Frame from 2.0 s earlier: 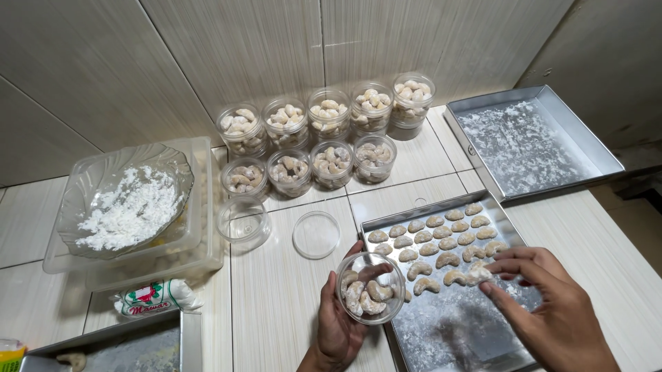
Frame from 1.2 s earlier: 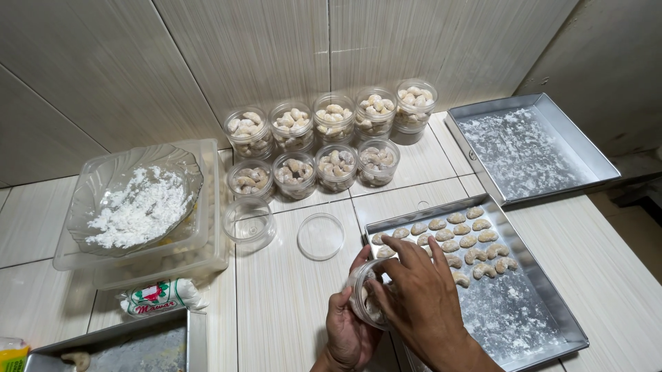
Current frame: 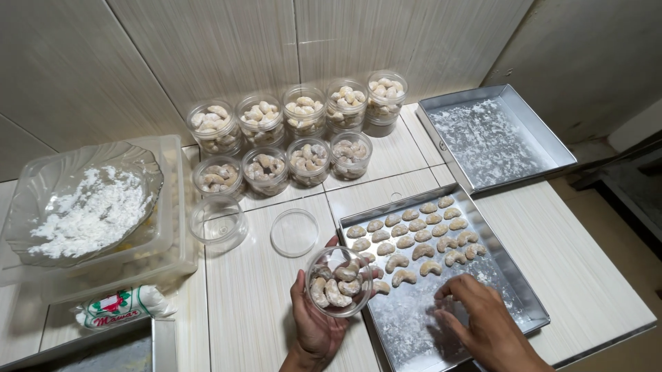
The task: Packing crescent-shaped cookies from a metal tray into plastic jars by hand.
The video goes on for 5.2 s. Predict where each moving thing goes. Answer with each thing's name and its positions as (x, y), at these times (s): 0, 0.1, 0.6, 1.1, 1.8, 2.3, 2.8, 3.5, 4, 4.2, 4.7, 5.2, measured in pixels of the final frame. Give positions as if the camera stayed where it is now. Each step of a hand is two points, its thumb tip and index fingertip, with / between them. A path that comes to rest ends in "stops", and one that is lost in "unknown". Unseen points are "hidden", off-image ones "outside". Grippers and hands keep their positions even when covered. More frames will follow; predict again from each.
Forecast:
clear plastic cookie jar: (338, 281) (335, 282) (346, 281) (343, 281) (352, 283) (351, 284) (338, 276) (339, 279) (340, 277) (346, 275) (349, 282) (348, 282)
sugar-dusted crescent cookie: (380, 286) (380, 286) (390, 283) (381, 284) (336, 279) hidden hidden hidden hidden hidden hidden hidden
sugar-dusted crescent cookie: (403, 276) (403, 276) (403, 276) (403, 276) (403, 276) (403, 276) (403, 276) (400, 275) (412, 264) (404, 263) (344, 266) (347, 281)
left hand: (301, 270)/(336, 238) (298, 269)/(334, 238) (316, 274)/(336, 235) (308, 268)/(339, 237) (324, 277)/(344, 241) (324, 279)/(346, 241) (302, 267)/(326, 238) (305, 266)/(332, 237) (302, 267)/(330, 236) (310, 267)/(333, 237) (320, 277)/(337, 243) (320, 277)/(337, 241)
right hand: (438, 318)/(443, 315) (445, 321)/(446, 321) (393, 293)/(392, 280) (387, 292)/(392, 286) (353, 284)/(361, 276) (345, 284)/(346, 279) (429, 307)/(435, 313) (410, 288)/(411, 275) (422, 279)/(421, 267) (408, 281)/(411, 265) (348, 279)/(355, 268) (341, 279)/(349, 272)

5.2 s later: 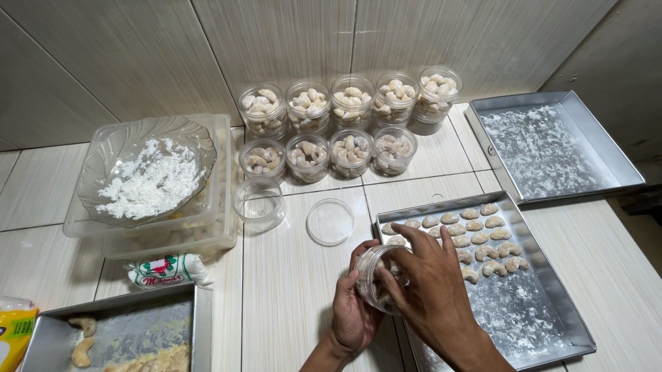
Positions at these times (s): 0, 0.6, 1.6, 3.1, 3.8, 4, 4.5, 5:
clear plastic cookie jar: (385, 279) (383, 278) (382, 280) (388, 283) (371, 283) (365, 282) (371, 283) (380, 283)
sugar-dusted crescent cookie: (386, 277) (386, 294) hidden hidden hidden hidden hidden hidden
sugar-dusted crescent cookie: (469, 274) (469, 274) (463, 277) (394, 274) hidden hidden hidden hidden
left hand: (358, 270)/(377, 237) (346, 260)/(374, 234) (349, 259)/(372, 238) (358, 267)/(384, 239) (340, 262)/(381, 241) (337, 261)/(376, 242) (343, 261)/(378, 242) (349, 270)/(373, 241)
right hand: (380, 274)/(388, 269) (433, 292)/(435, 286) (472, 288)/(476, 278) (387, 281)/(389, 266) (478, 340)/(471, 325) (496, 309)/(497, 290) (500, 286)/(501, 276) (501, 287)/(509, 282)

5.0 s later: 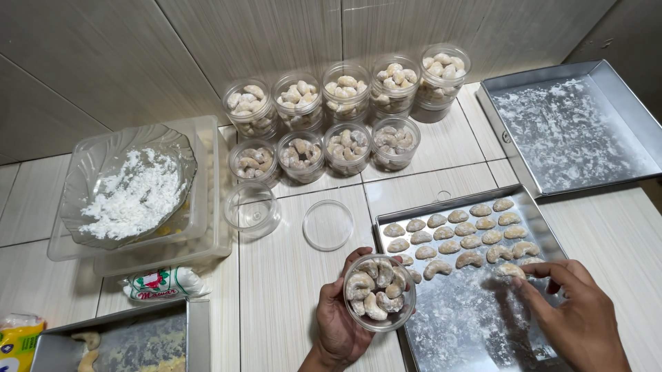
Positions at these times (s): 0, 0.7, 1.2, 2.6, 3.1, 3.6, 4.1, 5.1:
clear plastic cookie jar: (379, 292) (388, 297) (387, 298) (360, 276) (360, 281) (361, 286) (365, 292) (372, 293)
sugar-dusted crescent cookie: (510, 271) (387, 283) (380, 280) hidden hidden hidden hidden hidden
sugar-dusted crescent cookie: (530, 261) (530, 261) (530, 261) (530, 261) (530, 261) (530, 261) (537, 264) (518, 280)
left hand: (344, 279)/(372, 245) (350, 280)/(374, 246) (352, 280)/(374, 248) (330, 269)/(353, 237) (327, 268)/(356, 238) (328, 274)/(360, 245) (329, 279)/(365, 250) (328, 277)/(368, 248)
right hand: (517, 290)/(527, 284) (397, 304)/(399, 288) (380, 291)/(382, 283) (502, 345)/(491, 335) (514, 318)/(514, 312) (539, 309)/(547, 281) (554, 284)/(548, 263) (528, 300)/(525, 279)

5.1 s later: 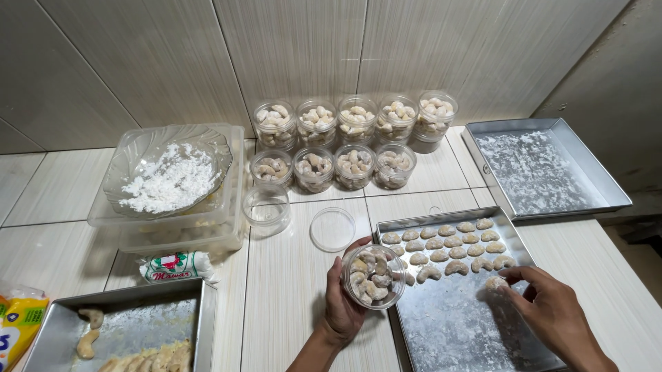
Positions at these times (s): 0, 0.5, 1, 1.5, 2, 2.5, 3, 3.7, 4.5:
clear plastic cookie jar: (373, 276) (377, 274) (385, 281) (385, 284) (376, 280) (366, 277) (364, 279) (371, 278) (386, 280)
sugar-dusted crescent cookie: (495, 283) (414, 275) (389, 271) hidden hidden hidden hidden hidden hidden
left hand: (338, 258)/(370, 240) (342, 264)/(372, 242) (361, 281)/(377, 245) (359, 279)/(377, 247) (345, 267)/(367, 246) (333, 260)/(363, 240) (333, 262)/(370, 243) (342, 262)/(363, 241) (356, 265)/(378, 242)
right hand: (503, 295)/(501, 279) (420, 290)/(423, 273) (378, 278)/(383, 267) (383, 287)/(382, 275) (467, 332)/(473, 327) (447, 323)/(447, 319) (417, 288)/(415, 271) (416, 296)/(422, 290) (403, 289)/(406, 277)

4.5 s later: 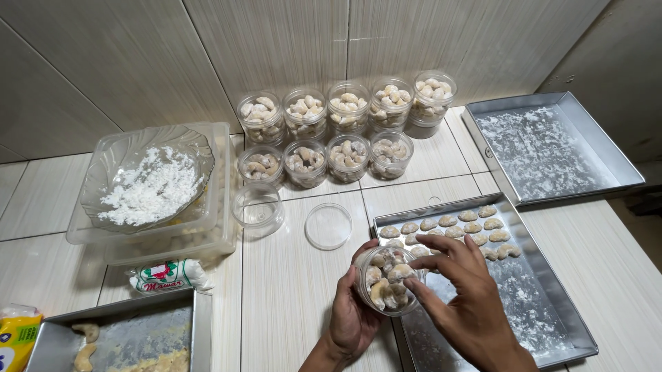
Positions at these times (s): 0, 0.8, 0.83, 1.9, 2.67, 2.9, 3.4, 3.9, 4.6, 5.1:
clear plastic cookie jar: (389, 280) (387, 284) (388, 284) (379, 280) (373, 277) (372, 273) (387, 278) (387, 281) (381, 278) (367, 274)
sugar-dusted crescent cookie: (431, 267) (431, 267) (431, 267) (431, 267) (426, 266) (431, 269) (419, 267) (387, 262) hidden hidden
left hand: (356, 266)/(378, 239) (359, 269)/(381, 242) (359, 269)/(381, 242) (345, 264)/(374, 244) (334, 263)/(375, 251) (335, 262)/(371, 248) (356, 276)/(370, 242) (363, 279)/(373, 246) (344, 266)/(375, 243) (330, 261)/(368, 239)
right hand: (407, 291)/(410, 278) (381, 279)/(383, 272) (381, 281)/(383, 271) (452, 288)/(445, 275) (435, 276)/(436, 264) (440, 277)/(445, 268) (424, 286)/(428, 272) (386, 270)/(390, 263) (403, 277)/(404, 262) (467, 320)/(472, 326)

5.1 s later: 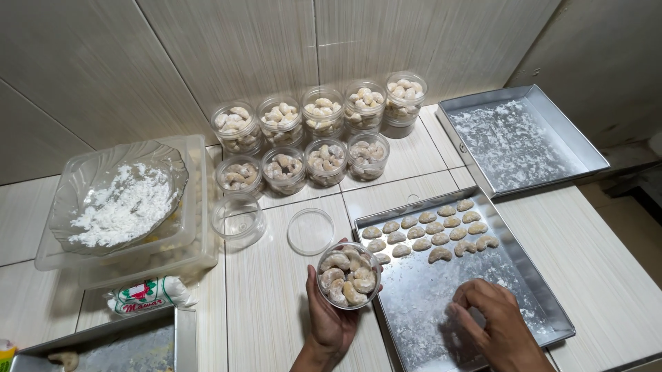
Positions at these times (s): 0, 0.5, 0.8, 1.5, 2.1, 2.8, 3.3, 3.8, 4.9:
clear plastic cookie jar: (349, 276) (350, 272) (355, 276) (353, 277) (358, 280) (365, 279) (366, 281) (366, 280) (349, 280)
sugar-dusted crescent cookie: (440, 253) (440, 253) (440, 253) (437, 255) (438, 258) (395, 272) (366, 265) (365, 266) hidden
left hand: (311, 266)/(348, 241) (316, 268)/(344, 245) (324, 274)/(343, 244) (317, 266)/(354, 244) (326, 271)/(343, 246) (329, 269)/(357, 240) (332, 272)/(359, 243) (333, 270)/(359, 240) (315, 267)/(351, 242)
right hand: (450, 312)/(456, 317) (459, 289)/(463, 287) (455, 289)/(464, 287) (444, 264)/(446, 251) (443, 264)/(451, 261) (403, 289)/(405, 277) (360, 275)/(365, 266) (362, 271)/(361, 263) (445, 316)/(443, 309)

